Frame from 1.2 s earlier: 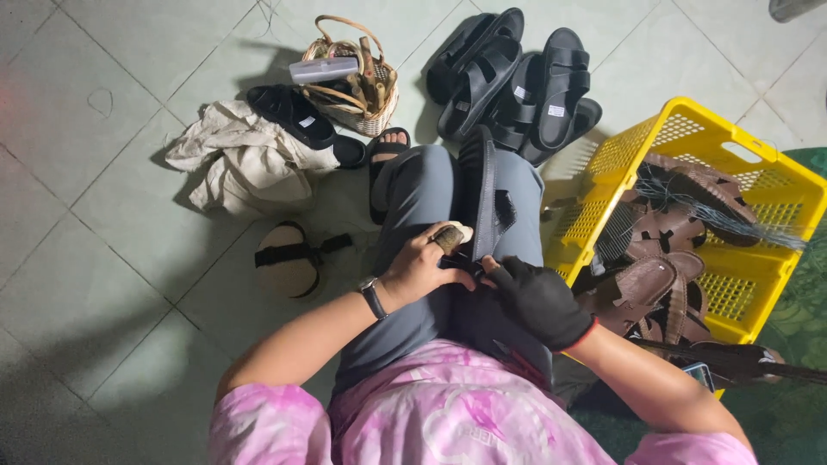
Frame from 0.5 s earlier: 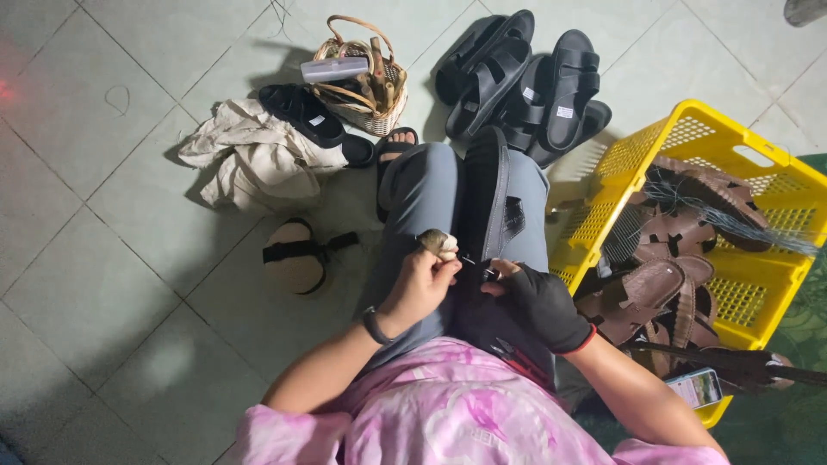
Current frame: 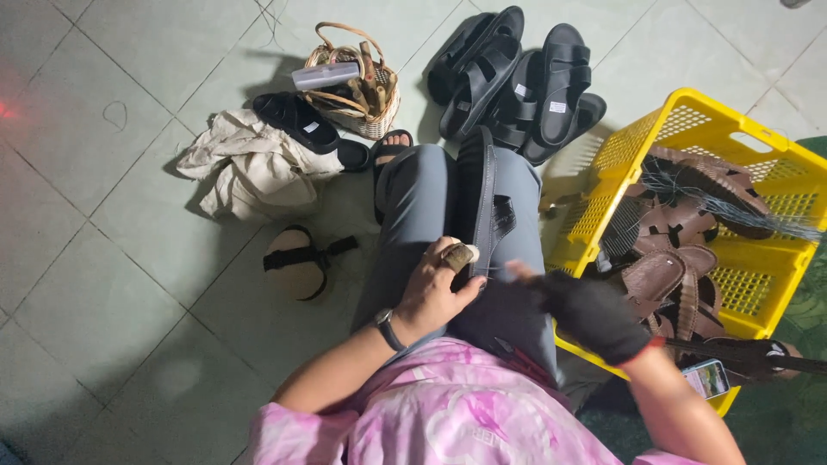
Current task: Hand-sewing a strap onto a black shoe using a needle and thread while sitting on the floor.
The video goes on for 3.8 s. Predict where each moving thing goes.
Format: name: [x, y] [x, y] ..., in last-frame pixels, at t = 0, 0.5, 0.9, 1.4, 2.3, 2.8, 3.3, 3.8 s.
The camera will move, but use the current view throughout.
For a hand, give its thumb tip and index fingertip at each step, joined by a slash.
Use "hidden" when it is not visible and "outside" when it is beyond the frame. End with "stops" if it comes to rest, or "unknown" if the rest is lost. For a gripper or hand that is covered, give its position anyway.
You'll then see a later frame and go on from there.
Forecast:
sewing needle with thread: [498, 269] [484, 288] [562, 234] [500, 278] [486, 255] [476, 263] [477, 263] [460, 263]
left hand: [486, 279]/[473, 263] [474, 295]/[460, 298] [468, 287]/[447, 252] [409, 215]/[422, 229] [446, 274]/[424, 254] [474, 287]/[464, 233] [472, 284]/[462, 236] [471, 282]/[442, 244]
right hand: [523, 314]/[512, 280] [525, 294]/[525, 280] [586, 274]/[579, 254] [489, 297]/[484, 284] [487, 289]/[486, 266] [504, 290]/[485, 257] [509, 291]/[488, 264] [487, 284]/[494, 270]

